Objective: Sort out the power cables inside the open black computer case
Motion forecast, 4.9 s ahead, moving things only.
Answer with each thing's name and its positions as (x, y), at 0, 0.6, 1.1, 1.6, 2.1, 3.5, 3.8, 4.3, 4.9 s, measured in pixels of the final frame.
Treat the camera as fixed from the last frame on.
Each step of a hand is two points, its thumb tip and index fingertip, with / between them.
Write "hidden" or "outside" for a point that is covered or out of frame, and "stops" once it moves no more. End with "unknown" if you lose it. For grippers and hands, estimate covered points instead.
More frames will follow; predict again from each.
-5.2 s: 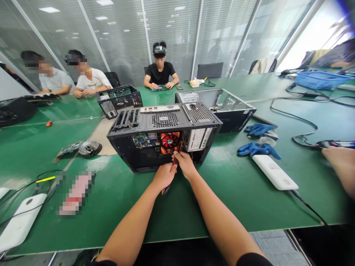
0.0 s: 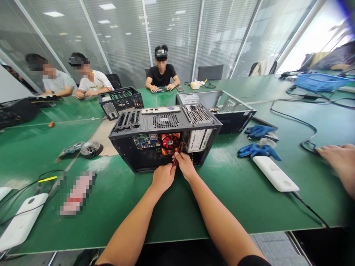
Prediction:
multicolored power cable bundle with connector: (175, 162) (175, 162) (175, 162) (175, 162) (175, 161) (179, 160) (179, 159) (176, 166) (180, 167)
left hand: (174, 167)/(174, 171) (175, 167)/(175, 171) (174, 167)/(172, 169) (175, 168)/(174, 168) (175, 165)/(175, 164) (180, 160)/(181, 166) (178, 160)/(177, 160) (178, 158)/(181, 162) (182, 158)/(184, 161)
right hand: (175, 152)/(173, 157) (175, 151)/(173, 157) (175, 151)/(173, 158) (175, 152)/(174, 158) (175, 152)/(173, 157) (177, 151)/(176, 151) stops

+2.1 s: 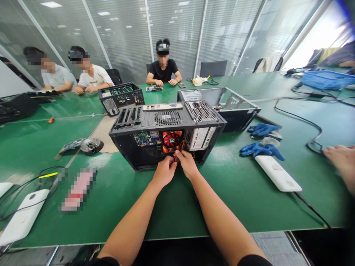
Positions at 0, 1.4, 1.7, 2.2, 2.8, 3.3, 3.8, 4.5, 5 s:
multicolored power cable bundle with connector: (176, 159) (180, 158) (180, 157) (177, 164) (181, 166) (177, 167) (176, 166) (180, 160) (178, 165)
left hand: (175, 163)/(176, 163) (181, 158)/(182, 164) (179, 158)/(178, 159) (179, 156)/(182, 160) (183, 157)/(185, 160) (184, 156)/(183, 160) (184, 156)/(184, 160) (183, 159)/(182, 166) (184, 156)/(181, 163)
right hand: (176, 150)/(174, 155) (179, 149)/(177, 149) (177, 149)/(177, 149) (177, 149)/(176, 149) (180, 148)/(178, 148) (180, 148)/(177, 147) (180, 148)/(177, 148) (177, 149)/(176, 150) (179, 149)/(175, 151)

